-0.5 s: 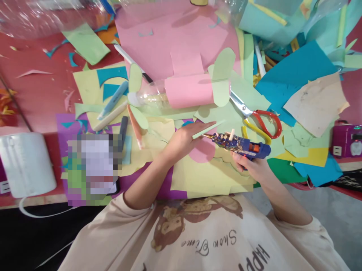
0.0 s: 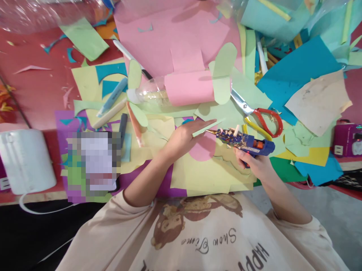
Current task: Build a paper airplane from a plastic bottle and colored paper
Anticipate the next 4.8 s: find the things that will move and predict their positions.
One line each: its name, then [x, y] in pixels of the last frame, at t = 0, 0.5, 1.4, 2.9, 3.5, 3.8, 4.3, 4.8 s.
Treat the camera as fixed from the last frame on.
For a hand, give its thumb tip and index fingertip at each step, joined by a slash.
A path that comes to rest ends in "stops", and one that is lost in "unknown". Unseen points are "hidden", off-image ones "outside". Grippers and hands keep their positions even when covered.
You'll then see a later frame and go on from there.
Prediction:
blue hot glue gun: [247, 142] [249, 141] [252, 139] [255, 136] [258, 134] [259, 134] stops
right hand: [233, 150]/[243, 163] [235, 149]/[239, 157] [238, 146]/[245, 158] [243, 144]/[245, 151] [246, 143]/[249, 148] [246, 142]/[249, 146] [248, 140]/[253, 147] [248, 141]/[252, 149]

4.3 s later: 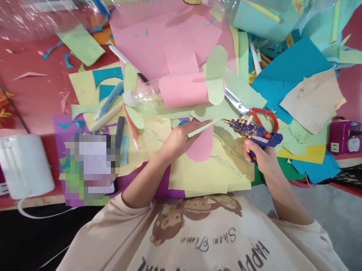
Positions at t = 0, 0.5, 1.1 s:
blue hot glue gun: [255, 132] [256, 133] [329, 112]
left hand: [204, 131]/[211, 121] [202, 132]/[211, 122] [199, 128]/[203, 126]
right hand: [243, 140]/[249, 147] [244, 141]/[248, 148] [304, 118]/[314, 120]

